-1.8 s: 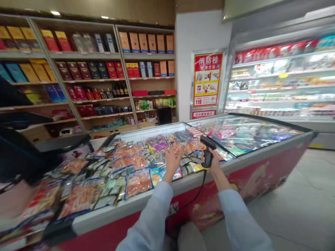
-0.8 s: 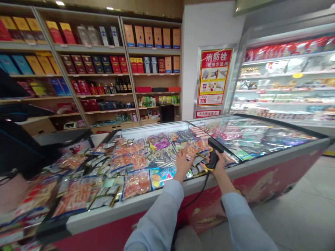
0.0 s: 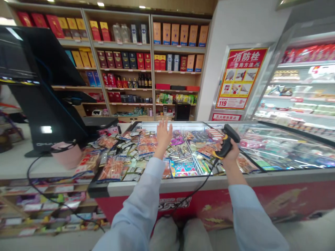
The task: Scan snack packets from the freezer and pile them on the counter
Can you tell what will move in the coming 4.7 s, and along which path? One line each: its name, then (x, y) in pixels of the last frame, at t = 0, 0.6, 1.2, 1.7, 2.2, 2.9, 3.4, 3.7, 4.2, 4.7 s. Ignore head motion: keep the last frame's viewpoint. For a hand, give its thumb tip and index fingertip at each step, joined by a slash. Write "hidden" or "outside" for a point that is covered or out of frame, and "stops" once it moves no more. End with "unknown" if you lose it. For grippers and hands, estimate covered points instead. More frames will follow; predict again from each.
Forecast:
black and yellow barcode scanner: (227, 142) (168, 144) (167, 147) (166, 146) (164, 149) (164, 150) (164, 150) (164, 150) (165, 150) (185, 144)
orange snack packet with blue edges: hidden (146, 149) (145, 148) (132, 142) (132, 140) (135, 141) (134, 140) (134, 138) (134, 138) (133, 130)
left hand: (171, 125)/(168, 118) (143, 159)/(142, 142) (145, 156)/(142, 142) (142, 146)/(132, 136) (142, 146)/(129, 133) (140, 145)/(137, 149) (140, 145)/(139, 146) (140, 144)/(139, 146) (140, 145)/(140, 145) (137, 137)/(136, 137)
right hand: (231, 138)/(225, 140) (168, 140)/(166, 145) (166, 143)/(164, 149) (166, 143)/(164, 148) (162, 147)/(161, 150) (161, 147)/(161, 151) (162, 147)/(161, 150) (162, 147)/(161, 150) (162, 146)/(162, 150) (185, 141)/(181, 143)

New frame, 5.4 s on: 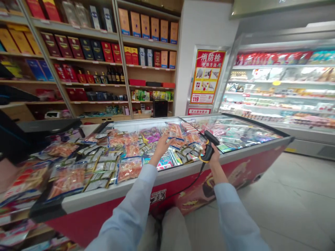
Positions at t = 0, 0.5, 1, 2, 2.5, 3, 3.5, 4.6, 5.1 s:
black and yellow barcode scanner: (209, 146) (211, 150) (208, 150) (197, 148) (145, 147) (127, 153) (129, 151) (115, 162) (118, 162)
orange snack packet with blue edges: (175, 131) (176, 139) stops
small silver and gold snack packet: hidden hidden hidden hidden hidden (87, 159) (91, 149) (79, 150) (80, 149)
left hand: (174, 139)/(173, 139) (176, 143)/(171, 136) (176, 145)/(172, 137) (150, 139)/(148, 132) (93, 150)/(89, 143) (101, 158)/(88, 158) (96, 151)/(90, 146) (88, 150)/(78, 145) (89, 150)/(80, 145)
right hand: (212, 143)/(207, 144) (213, 147)/(209, 147) (208, 147)/(206, 147) (197, 145)/(195, 145) (144, 144)/(143, 148) (124, 149)/(124, 153) (126, 148)/(127, 152) (110, 157)/(114, 162) (113, 156)/(117, 160)

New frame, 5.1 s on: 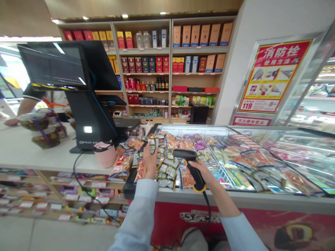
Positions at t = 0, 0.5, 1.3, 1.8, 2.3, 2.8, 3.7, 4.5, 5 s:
black and yellow barcode scanner: (192, 167) (217, 164) (295, 179) (284, 180) (286, 181) (280, 175) (199, 165) stops
small silver and gold snack packet: (152, 146) (161, 142) (242, 177) (241, 178) (238, 176) (240, 178) hidden hidden hidden
small silver and gold snack packet: hidden hidden hidden hidden hidden hidden (165, 169) (163, 145) (164, 144)
left hand: (157, 148)/(151, 142) (166, 146)/(158, 138) (248, 187)/(243, 172) (243, 184)/(241, 176) (242, 182)/(239, 175) (230, 172)/(232, 167) (175, 174)/(168, 157) (167, 146)/(161, 144) (168, 149)/(162, 151)
right hand: (189, 161)/(188, 165) (214, 158)/(212, 164) (296, 171)/(286, 173) (283, 173)/(279, 174) (285, 176)/(284, 176) (275, 169)/(272, 167) (195, 163)/(195, 167) (198, 159)/(194, 166) (198, 159)/(194, 167)

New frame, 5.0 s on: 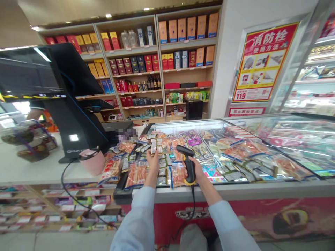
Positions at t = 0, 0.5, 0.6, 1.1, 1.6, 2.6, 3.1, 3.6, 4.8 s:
black and yellow barcode scanner: (189, 163) (189, 163) (189, 163) (188, 164) (190, 163) (284, 164) (283, 168) (284, 168) (288, 171)
small silver and gold snack packet: (153, 145) (153, 145) (153, 145) (151, 145) (149, 145) (224, 159) (226, 164) (228, 161) (236, 162)
right hand: (188, 157)/(185, 165) (188, 157)/(184, 162) (187, 157)/(185, 165) (187, 157)/(185, 166) (190, 157)/(187, 163) (290, 162)/(279, 161) (292, 166)/(280, 166) (292, 167)/(280, 165) (298, 169)/(284, 166)

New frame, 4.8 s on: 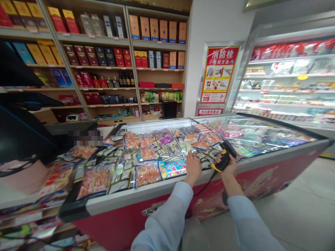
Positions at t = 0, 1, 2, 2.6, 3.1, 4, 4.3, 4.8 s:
black and yellow barcode scanner: (225, 156) (154, 150) (153, 152) (151, 158) (152, 157) (152, 156) (147, 155) (147, 155)
small silver and gold snack packet: hidden hidden (114, 150) (108, 143) (109, 142) (107, 142) stops
left hand: (198, 159)/(195, 152) (102, 156)/(101, 151) (117, 153)/(110, 146) (112, 146)/(104, 140) (113, 146)/(108, 140) (112, 146)/(105, 141) (111, 145)/(105, 140) (112, 145)/(106, 137)
right hand: (230, 154)/(223, 153) (154, 146)/(152, 149) (153, 147)/(150, 152) (151, 151)/(148, 160) (151, 150)/(148, 158) (151, 150)/(148, 158) (145, 149)/(144, 156) (146, 149)/(143, 156)

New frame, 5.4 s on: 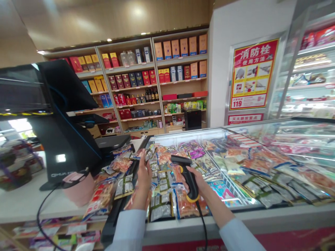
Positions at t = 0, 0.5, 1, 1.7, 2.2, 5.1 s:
black and yellow barcode scanner: (187, 175) (188, 175) (189, 175) (188, 175) (188, 175) (264, 176)
small silver and gold snack packet: (147, 155) (146, 157) (156, 156) (153, 157) (150, 154) (164, 153)
left hand: (149, 163)/(143, 153) (148, 162)/(140, 152) (152, 155)/(152, 152) (145, 157)/(149, 153) (144, 157)/(147, 153) (163, 159)/(163, 145)
right hand: (186, 166)/(181, 174) (187, 165)/(184, 177) (188, 166)/(184, 176) (187, 166)/(183, 178) (187, 167)/(184, 178) (259, 167)/(251, 170)

